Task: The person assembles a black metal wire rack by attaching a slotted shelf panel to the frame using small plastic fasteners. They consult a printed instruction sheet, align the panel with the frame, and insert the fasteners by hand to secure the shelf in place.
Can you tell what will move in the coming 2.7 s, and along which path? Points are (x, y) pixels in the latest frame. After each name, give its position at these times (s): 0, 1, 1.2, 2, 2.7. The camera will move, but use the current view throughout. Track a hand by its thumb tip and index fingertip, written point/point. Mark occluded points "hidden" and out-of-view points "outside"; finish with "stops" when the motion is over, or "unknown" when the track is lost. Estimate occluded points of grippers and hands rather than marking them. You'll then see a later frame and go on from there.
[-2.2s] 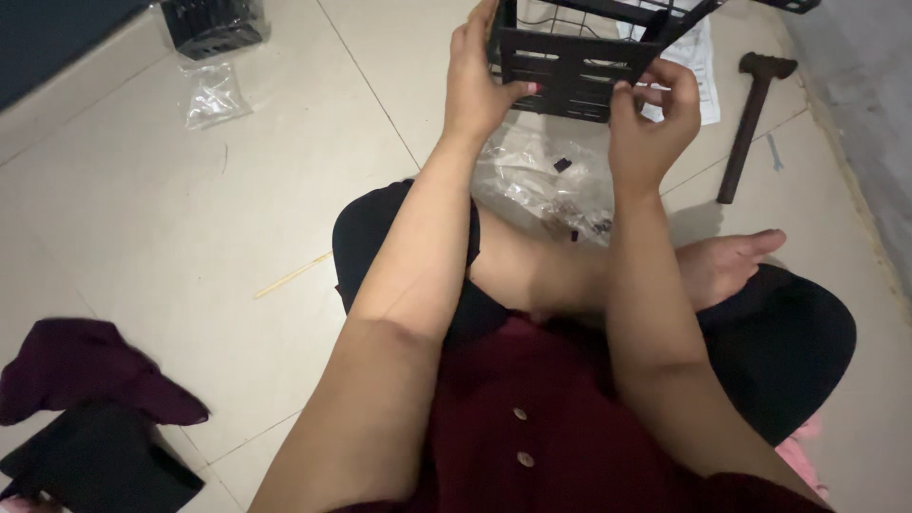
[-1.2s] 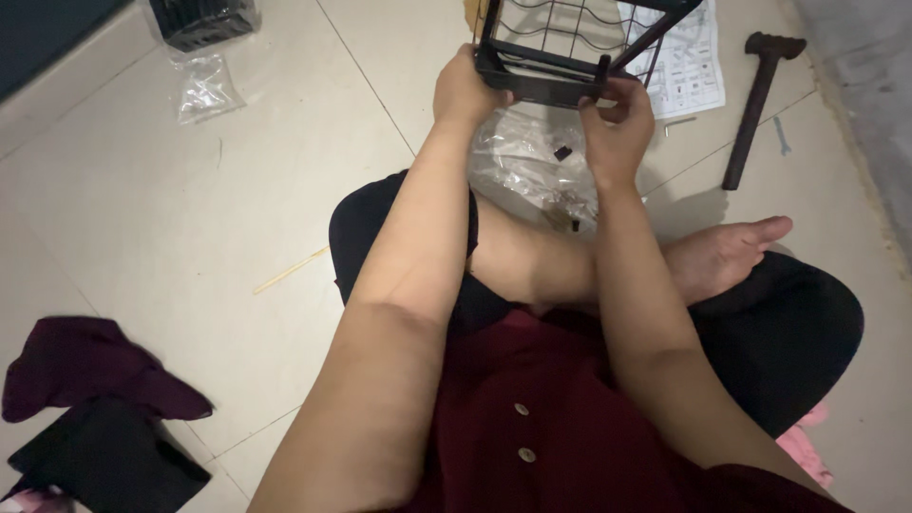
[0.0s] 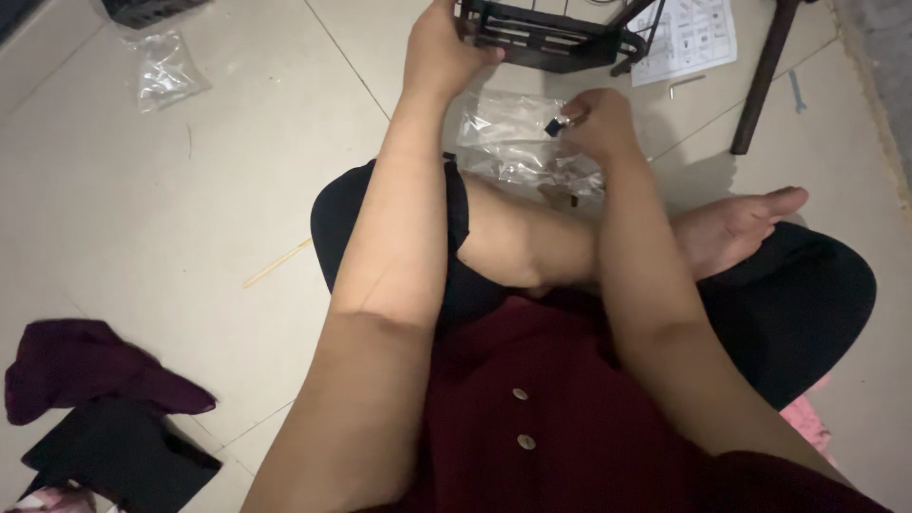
black slotted shelf panel: (549, 43) (529, 41) (521, 53) (555, 57) (557, 78)
small black plastic clip: (554, 127) outside outside (649, 19) (718, 54)
left hand: (499, 55)/(471, 6) (507, 45)/(492, 2) (509, 37)/outside (525, 48)/outside (523, 54)/(525, 3)
right hand: (566, 124)/(569, 108) (542, 10)/outside outside (656, 37)/(668, 1) (720, 77)/(743, 41)

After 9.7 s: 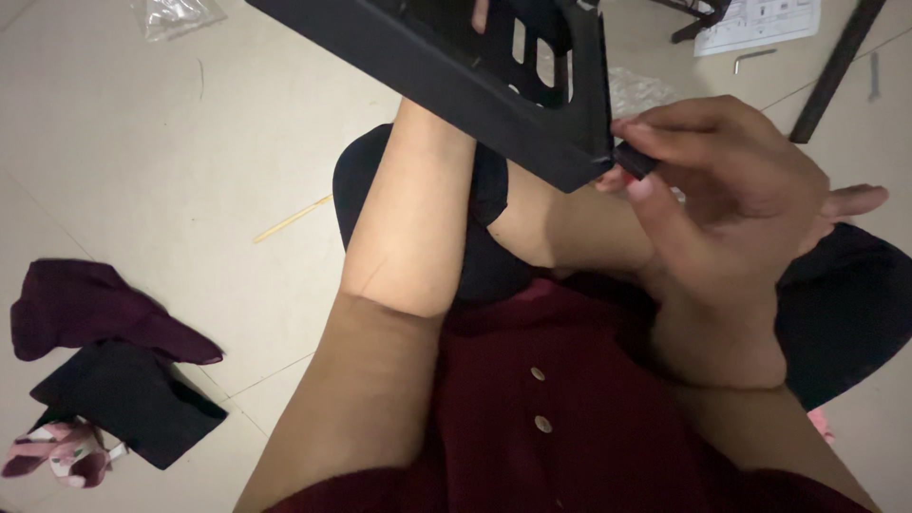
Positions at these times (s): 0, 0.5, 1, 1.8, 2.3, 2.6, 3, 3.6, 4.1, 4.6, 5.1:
black slotted shelf panel: hidden hidden (467, 84) (601, 18) (478, 108) (457, 239) (504, 271) (554, 194) (535, 48) (521, 59) (683, 115)
small black plastic clip: (634, 160) (644, 169) (715, 121) (831, 42) (896, 219) (890, 252) (873, 219) (860, 129) (771, 105) (732, 160) (734, 177)
right hand: (634, 166)/(634, 131) (644, 192)/(648, 143) (680, 42)/(682, 10) (819, 48)/outside (838, 215)/outside (815, 253)/outside (802, 214)/outside (803, 136)/(899, 118) (742, 122)/(811, 78) (713, 195)/(764, 139) (792, 188)/(741, 148)

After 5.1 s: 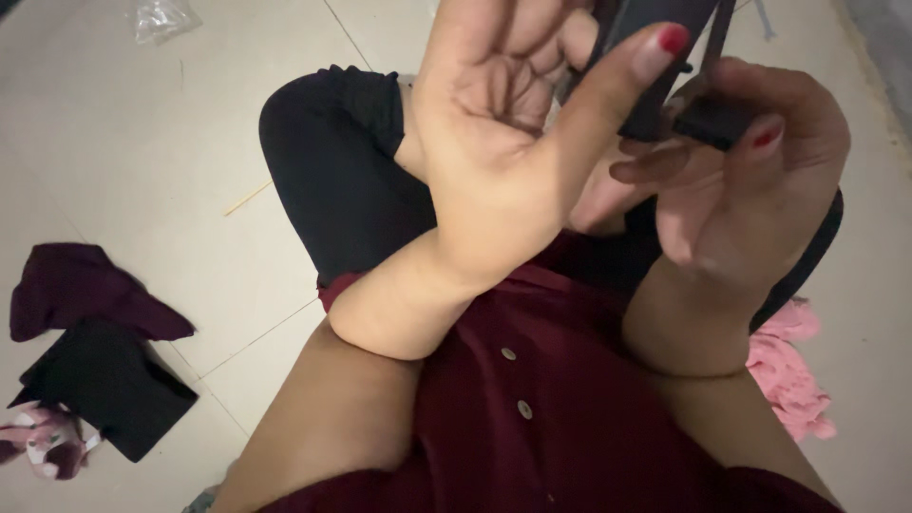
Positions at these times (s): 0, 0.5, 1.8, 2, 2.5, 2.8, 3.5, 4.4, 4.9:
black slotted shelf panel: (648, 50) (698, 70) (669, 90) (712, 96) (598, 36) (568, 13) outside outside outside
small black plastic clip: (712, 123) (755, 169) (697, 208) (698, 186) (639, 81) (575, 86) (368, 61) (364, 42) (354, 52)
left hand: (658, 66)/outside (692, 121)/outside (640, 186)/(533, 106) (652, 196)/(527, 129) (585, 101)/(445, 27) (511, 40)/outside outside outside outside
right hand: (776, 129)/(720, 89) (840, 176)/(772, 143) (695, 243)/(721, 167) (685, 222)/(713, 156) (662, 113)/(671, 66) outside outside outside outside

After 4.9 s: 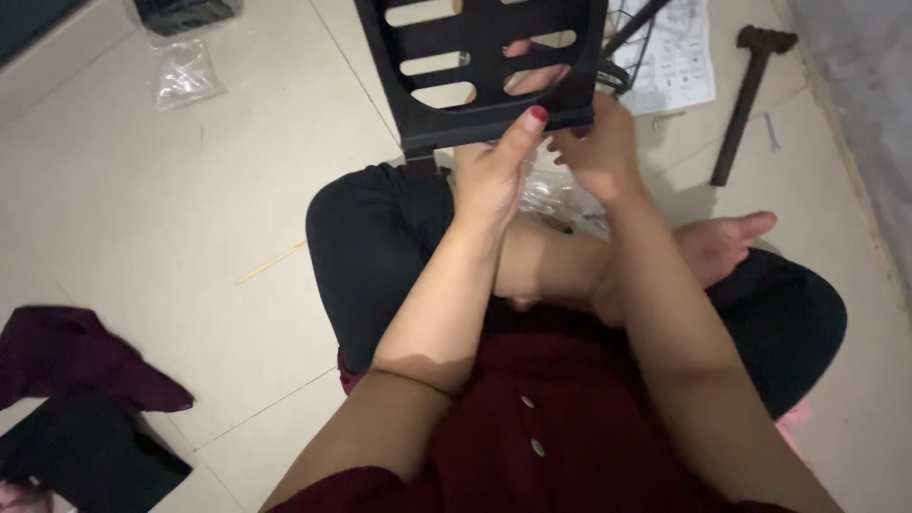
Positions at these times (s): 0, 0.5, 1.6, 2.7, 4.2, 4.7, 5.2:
black slotted shelf panel: (484, 57) (542, 94) (547, 153) (575, 153) (567, 139) (526, 151) (513, 157)
small black plastic clip: (420, 164) (443, 207) (489, 316) (488, 297) (507, 245) (498, 308) (506, 329)
small black plastic clip: hidden (686, 189) (737, 221) (742, 216) (729, 218) (758, 199) (755, 200)
left hand: (541, 115)/(521, 53) (601, 177)/(558, 98) (677, 253)/(669, 183) (639, 237)/(623, 165) (661, 206)/(627, 148) (676, 218)/(646, 142) (685, 228)/(660, 150)
right hand: (557, 123)/(557, 106) (687, 203)/(717, 189) (734, 226)/(767, 199) (742, 207)/(767, 212) (746, 240)/(747, 199) (815, 195)/(745, 183) (800, 204)/(752, 215)

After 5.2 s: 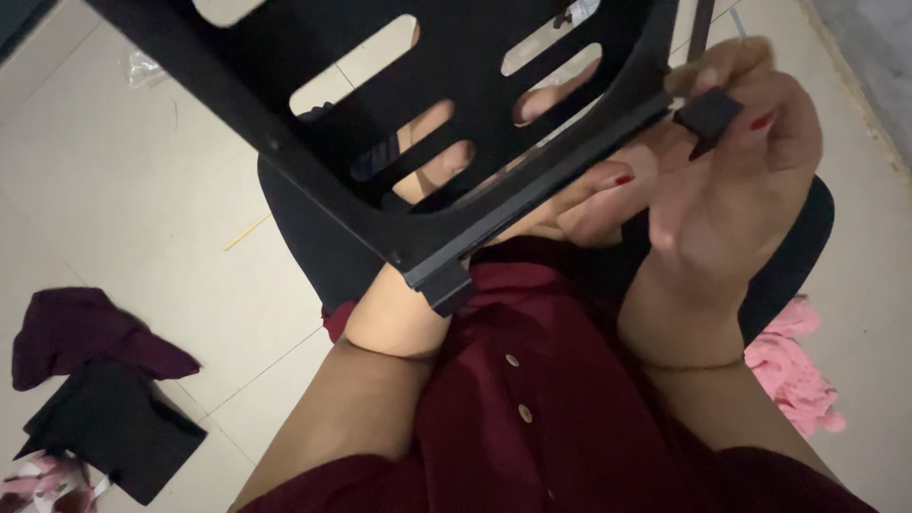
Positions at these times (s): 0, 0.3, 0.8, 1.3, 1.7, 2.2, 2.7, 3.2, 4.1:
black slotted shelf panel: (435, 93) (457, 79) (467, 54) (463, 28) (438, 31) (432, 34) (432, 53) (443, 34) (571, 39)
small black plastic clip: (447, 288) (434, 273) (433, 247) (420, 232) (398, 219) (404, 227) (410, 241) (406, 202) hidden
small black plastic clip: (708, 115) (711, 114) (704, 130) (691, 146) (667, 153) (669, 137) (641, 130) (639, 100) (703, 113)
left hand: (634, 157)/(603, 65) (613, 149)/(581, 60) (618, 161)/(592, 44) (614, 168)/(598, 43) (578, 170)/(569, 54) (602, 160)/(583, 73) (590, 138)/(590, 82) (593, 118)/(582, 54) (584, 87)/(602, 71)
right hand: (755, 114)/(708, 133) (765, 115)/(711, 140) (755, 128)/(710, 139) (733, 149)/(689, 150) (695, 165)/(669, 175) (699, 150)/(691, 120) (680, 139)/(665, 122) (676, 107)/(656, 83) (716, 127)/(708, 114)

